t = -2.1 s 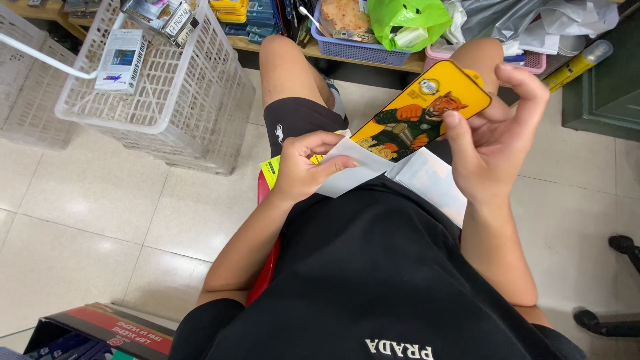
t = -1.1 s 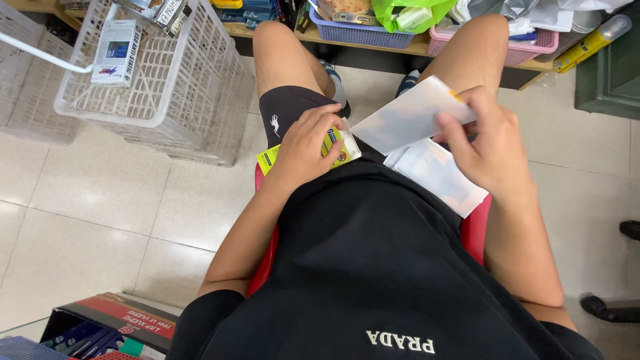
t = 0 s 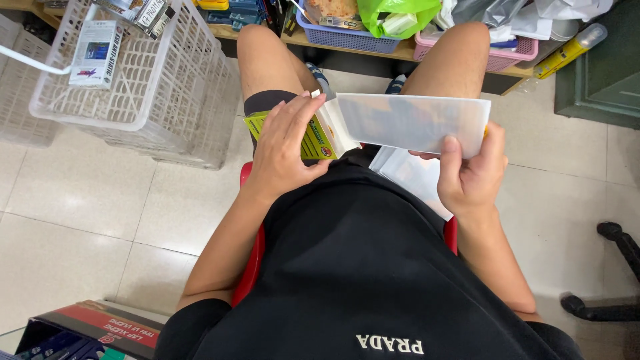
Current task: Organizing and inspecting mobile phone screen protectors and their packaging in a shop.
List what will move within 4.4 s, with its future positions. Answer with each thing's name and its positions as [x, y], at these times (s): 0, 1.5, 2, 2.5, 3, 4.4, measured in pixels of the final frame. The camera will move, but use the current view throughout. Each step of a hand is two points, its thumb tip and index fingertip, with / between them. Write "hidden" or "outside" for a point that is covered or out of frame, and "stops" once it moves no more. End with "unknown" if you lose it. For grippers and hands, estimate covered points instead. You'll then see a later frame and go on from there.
yellow screen protector box: [300, 132] [306, 157] [256, 172] stops
yellow tiger-print screen protector: hidden [444, 150] [313, 168] [338, 201] hidden [331, 149]
translucent white sleeve: [415, 178] [444, 148] [322, 164] [333, 203] [340, 194] [311, 182]
left hand: [329, 158]/[320, 96] [352, 165]/[351, 116] [320, 196]/[327, 116] [324, 213]/[361, 204] [344, 215]/[378, 177] [300, 139]/[356, 123]
right hand: [451, 133]/[462, 122] [459, 108]/[473, 105] [387, 139]/[400, 123] [342, 200]/[351, 190] [385, 175]/[387, 163] [321, 247]/[299, 216]

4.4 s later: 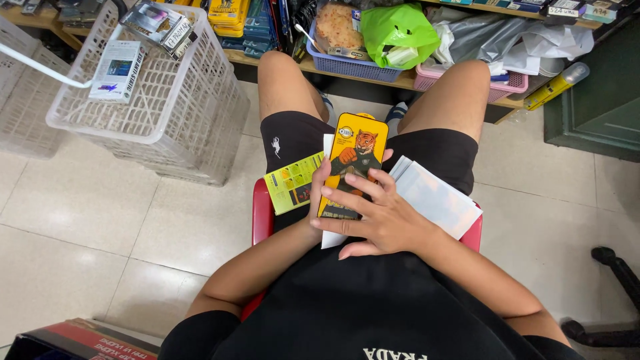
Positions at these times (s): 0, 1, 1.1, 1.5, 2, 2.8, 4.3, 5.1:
yellow screen protector box: [298, 181] [298, 181] [298, 181] [298, 181] [298, 181] [298, 181] [317, 169] [325, 161]
yellow tiger-print screen protector: [352, 165] [372, 188] [376, 187] [403, 169] [453, 163] [435, 143] [410, 146] [405, 160]
translucent white sleeve: [331, 195] [345, 199] [350, 197] [358, 172] [361, 174] [357, 176] [407, 146] [402, 160]
left hand: [324, 154]/[375, 142] [349, 182]/[389, 197] [356, 186]/[390, 191] [367, 172]/[374, 164] [362, 181]/[360, 172] [358, 174]/[356, 153] [334, 188]/[343, 140] [348, 181]/[351, 126]
right hand: [338, 259]/[318, 227] [403, 163]/[387, 102] [398, 160]/[387, 111] [423, 163]/[426, 153] [505, 160]/[524, 151] [477, 136]/[499, 128] [434, 148]/[456, 141] [424, 161]/[445, 152]

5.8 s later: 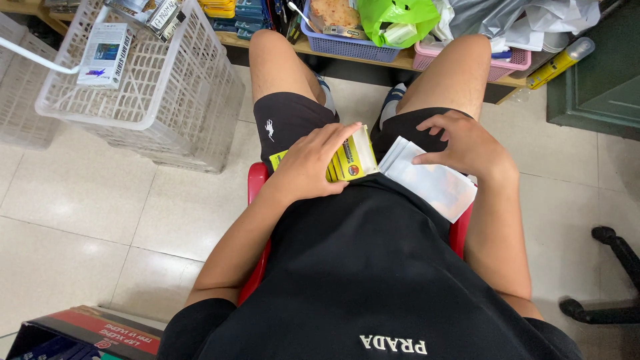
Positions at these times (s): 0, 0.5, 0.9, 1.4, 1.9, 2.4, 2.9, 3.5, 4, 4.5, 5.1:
yellow screen protector box: [328, 159] [310, 160] [308, 155] stops
yellow tiger-print screen protector: hidden [435, 179] [405, 152] [337, 167] [365, 188] [363, 184] [437, 132] [382, 173] [348, 136] [343, 134] [365, 147]
translucent white sleeve: [431, 181] [431, 171] [404, 147] [345, 172] [379, 193] [372, 181] [346, 162] [366, 156] [328, 122] [323, 117] [354, 137]
left hand: [346, 185]/[359, 122] [354, 173]/[352, 129] [367, 184]/[386, 139] [375, 186]/[341, 127] [360, 216]/[389, 180] [359, 211]/[384, 179] [344, 182]/[366, 161] [351, 180]/[387, 164] [320, 136]/[371, 131] [307, 138]/[354, 128] [331, 138]/[366, 139]
right hand: [415, 160]/[420, 128] [422, 149]/[426, 144] [422, 107]/[430, 89] [370, 133]/[373, 129] [395, 176]/[403, 168] [396, 174]/[399, 167] [527, 104]/[524, 108] [422, 123]/[437, 98] [383, 174]/[390, 131] [338, 229]/[317, 196] [377, 210]/[339, 166]

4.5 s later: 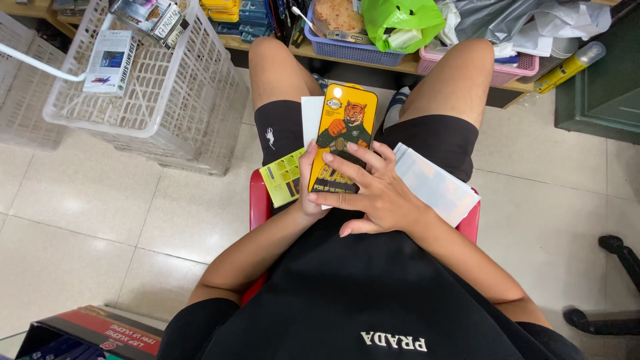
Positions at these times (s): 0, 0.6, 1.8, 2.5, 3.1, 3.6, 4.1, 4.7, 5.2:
yellow screen protector box: [285, 177] [285, 177] [285, 177] [285, 177] [285, 177] [285, 177] [285, 177] [285, 177] [310, 166]
yellow tiger-print screen protector: [343, 140] [365, 153] [387, 174] [457, 148] [463, 147] [445, 147] [444, 141] [435, 129] [427, 118]
translucent white sleeve: [313, 130] [339, 142] [348, 171] [351, 174] [349, 176] [351, 176] [354, 173] [355, 172] [424, 118]
left hand: [307, 145]/[354, 134] [331, 144]/[366, 145] [355, 172]/[358, 164] [353, 180]/[350, 164] [356, 180]/[351, 158] [358, 183]/[353, 160] [352, 174]/[348, 156] [354, 169]/[353, 158] [339, 183]/[336, 135]
right hand: [337, 235]/[316, 202] [375, 217]/[339, 172] [402, 172]/[406, 160] [504, 148]/[525, 128] [504, 150]/[545, 121] [481, 149]/[516, 116] [487, 149]/[506, 139] [381, 180]/[383, 159] [454, 129]/[470, 134]

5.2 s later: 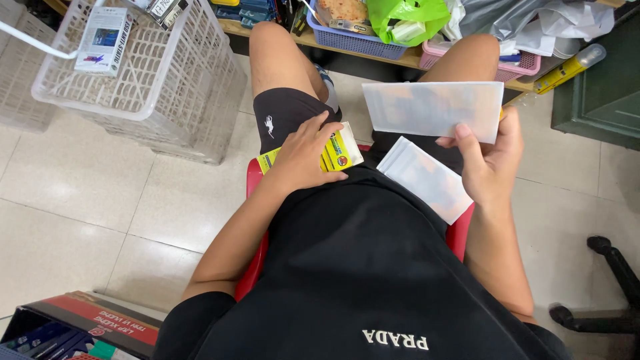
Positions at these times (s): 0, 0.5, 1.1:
yellow screen protector box: [315, 155] [330, 141] [342, 151]
yellow tiger-print screen protector: [436, 110] [418, 162] [375, 147]
translucent white sleeve: [433, 110] [415, 161] [373, 147]
left hand: [342, 173]/[341, 125] [350, 162]/[344, 111] [359, 178]/[355, 108]
right hand: [463, 122]/[480, 128] [447, 187]/[481, 183] [413, 164]/[423, 136]

